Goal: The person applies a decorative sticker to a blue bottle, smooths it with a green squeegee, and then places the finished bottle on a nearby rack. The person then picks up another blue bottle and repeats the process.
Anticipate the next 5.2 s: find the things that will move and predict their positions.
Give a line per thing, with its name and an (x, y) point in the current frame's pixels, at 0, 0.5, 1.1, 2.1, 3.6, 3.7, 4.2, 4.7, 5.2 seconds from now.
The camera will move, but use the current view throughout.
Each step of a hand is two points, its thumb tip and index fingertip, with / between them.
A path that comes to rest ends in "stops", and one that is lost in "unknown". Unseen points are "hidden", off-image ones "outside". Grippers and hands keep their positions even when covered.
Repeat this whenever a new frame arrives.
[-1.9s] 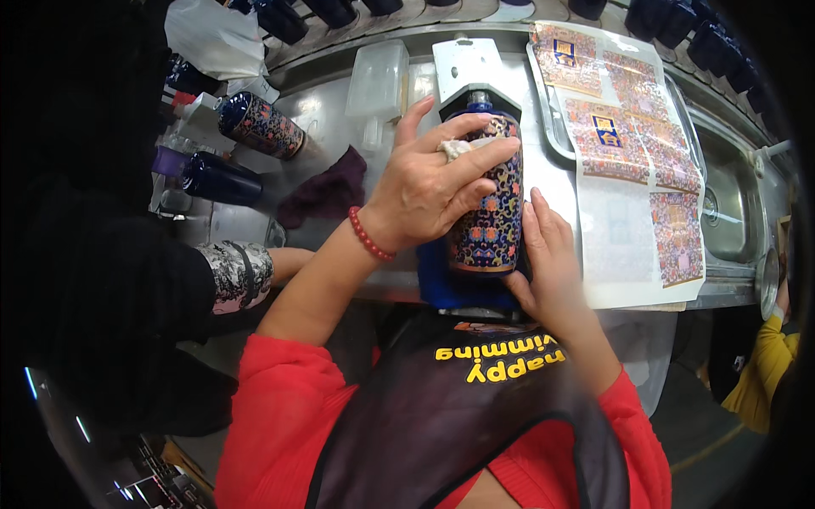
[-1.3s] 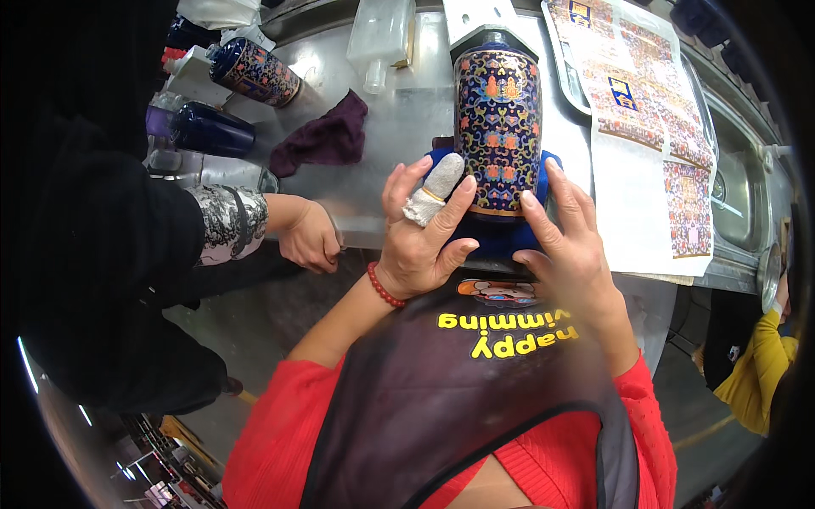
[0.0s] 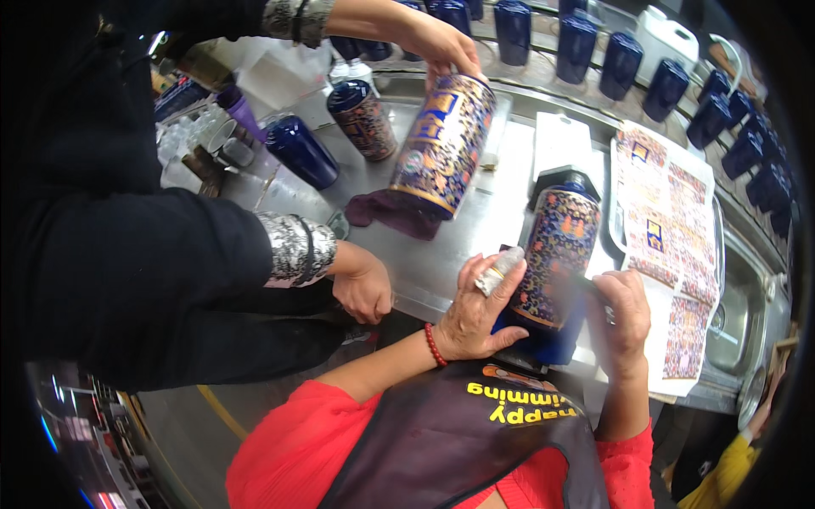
green squeegee: (599, 303) (618, 310) (606, 323) (601, 328) (600, 335) (598, 332) (545, 349) (545, 334) (540, 350)
left hand: (528, 336)/(522, 261) (521, 333)/(510, 262) (506, 319)/(494, 258) (519, 341)/(512, 267) (532, 325)/(540, 260) (527, 324)/(522, 251) (529, 325)/(530, 253) (520, 326)/(531, 256) (537, 306)/(532, 241)
right hand: (593, 290)/(599, 275) (632, 293)/(629, 277) (620, 301)/(615, 294) (619, 303)/(612, 298) (600, 331)/(605, 322) (595, 329)/(601, 319) (554, 361)/(556, 350) stops

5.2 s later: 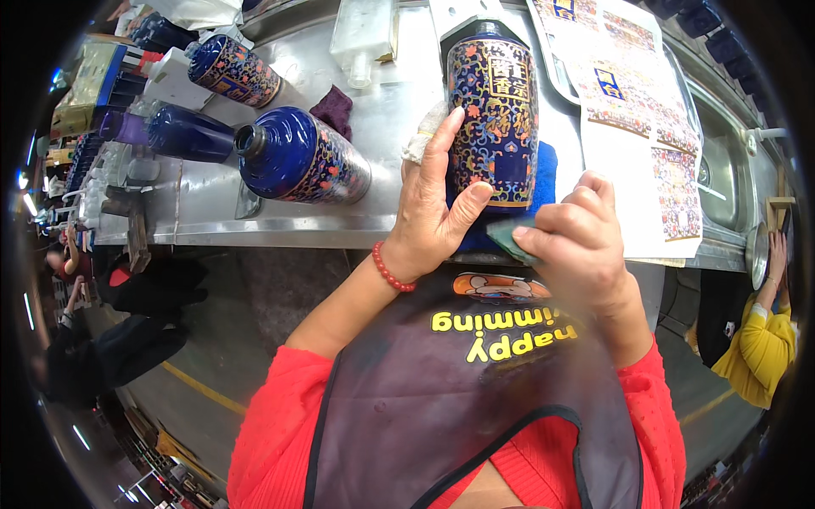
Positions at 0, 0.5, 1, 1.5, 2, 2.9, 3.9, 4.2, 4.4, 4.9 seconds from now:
blue bottle with floral decal: (493, 117) (496, 118) (496, 118) (499, 113) (490, 91) (481, 103) (479, 97) (476, 95) (482, 97) (449, 117)
green squeegee: (512, 238) (545, 202) (553, 195) (552, 193) (527, 177) (527, 179) (596, 246) (596, 250) (593, 248) (531, 205)
left hand: (490, 187)/(457, 113) (487, 208)/(464, 133) (472, 240)/(492, 210) (479, 235)/(516, 217) (453, 214)/(492, 209) (475, 188)/(452, 112) (471, 175)/(421, 96) (463, 174)/(416, 102) (469, 176)/(421, 100) (456, 201)/(404, 114)
right hand: (529, 244)/(527, 230) (542, 185)/(542, 176) (553, 172)/(547, 167) (555, 170)/(546, 165) (529, 165)/(519, 156) (525, 172)/(525, 159) (601, 242)/(593, 225) (602, 246)/(593, 230) (599, 241)/(588, 227) (535, 193)/(532, 175)

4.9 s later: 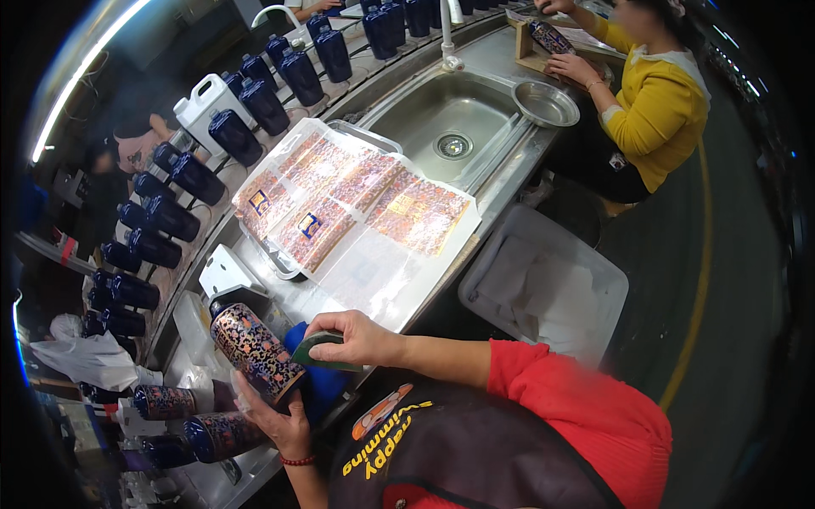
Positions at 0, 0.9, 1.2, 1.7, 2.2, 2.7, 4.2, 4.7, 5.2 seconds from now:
blue bottle with floral decal: (255, 350) (278, 342) (265, 347) (278, 338) (269, 344) (262, 344) (267, 364) (267, 373) (243, 429)
green squeegee: (323, 351) (294, 314) (298, 314) (302, 317) (302, 308) (314, 308) hidden hidden hidden
left hand: (299, 385)/(238, 368) (323, 390)/(247, 363) (283, 384)/(234, 336) (325, 379)/(270, 346) (305, 394)/(245, 350) (259, 370)/(228, 333) (201, 335)/(212, 330) (205, 370)/(207, 356) (208, 451)/(190, 425)
right hand: (314, 347)/(310, 336) (280, 308)/(285, 300) (289, 308)/(290, 299) (293, 315)/(294, 306) (294, 307)/(295, 299) (306, 305)/(308, 298) (331, 373)/(288, 343) (331, 372)/(287, 346) (319, 398)/(277, 375)

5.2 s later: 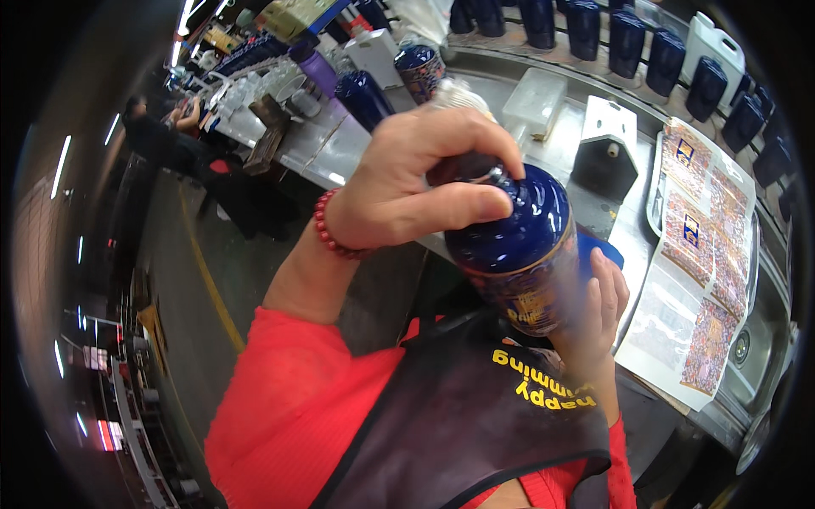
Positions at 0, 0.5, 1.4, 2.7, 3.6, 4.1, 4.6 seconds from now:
blue bottle with floral decal: (520, 248) (278, 153) (338, 125) (330, 117) stops
blue bottle with floral decal: (467, 179) (467, 179) (467, 179) (480, 145) (556, 210) (543, 49) (633, 39)
left hand: (486, 217)/(499, 168) (225, 113)/(227, 111) (337, 93)/(328, 80) (441, 78)/(462, 83) (555, 116)/(571, 131) outside (635, 11)/(622, 6)
right hand: (540, 297)/(589, 272) (505, 284)/(518, 237) (573, 256)/(563, 227) (623, 288)/(632, 256) (571, 286)/(592, 244) (663, 283)/(669, 239) (696, 339)/(704, 312)

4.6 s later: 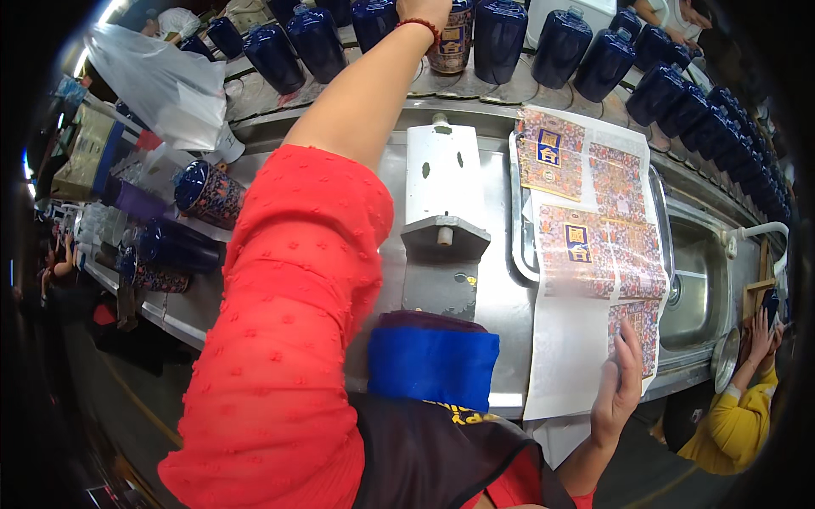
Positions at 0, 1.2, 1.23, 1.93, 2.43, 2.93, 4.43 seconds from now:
blue bottle with floral decal: (451, 36) (595, 77) stops
plain blue bottle: hidden hidden hidden hidden (300, 35) (345, 64) (272, 138)
plain blue bottle: (376, 22) (479, 25) (478, 27) (343, 38) (390, 38) stops
left hand: outside outside outside outside outside outside/(299, 4) (155, 211)/(150, 209)
right hand: (613, 364)/(614, 337) (619, 366)/(626, 337) (619, 370)/(626, 342) (620, 367)/(627, 342) (627, 366)/(633, 341) (639, 359)/(645, 329) (541, 417)/(550, 404)

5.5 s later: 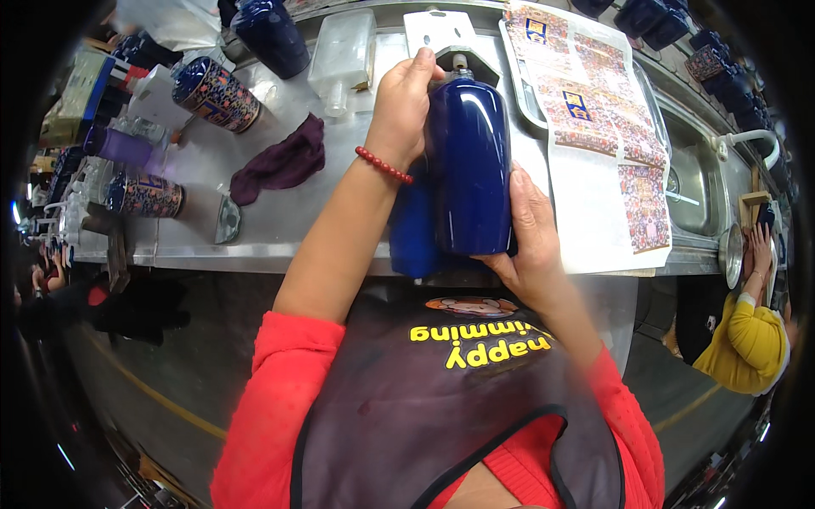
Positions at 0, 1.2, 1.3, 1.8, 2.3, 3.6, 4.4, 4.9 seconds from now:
plain blue bottle: (469, 165) (451, 159) (448, 164) (449, 171) (451, 169) (454, 154) (463, 157) (468, 147)
floral decal sticker with blue label: (539, 37) (539, 37) (539, 37) (541, 38) (548, 19) (678, 129) (696, 164) (691, 126)
left hand: (419, 47)/(440, 73) (400, 145)/(398, 124) (403, 147)/(398, 126) (407, 154)/(401, 130) (410, 149)/(404, 126) (388, 139)/(389, 120) (438, 195)/(412, 137) (464, 230)/(431, 148)
right hand: (473, 244)/(512, 171) (592, 41)/(582, 17) (576, 39)/(569, 19) (550, 24)/(558, 18) (569, 21)/(569, 16) (702, 140)/(699, 148) (714, 149)/(718, 150) (712, 95)/(719, 101)

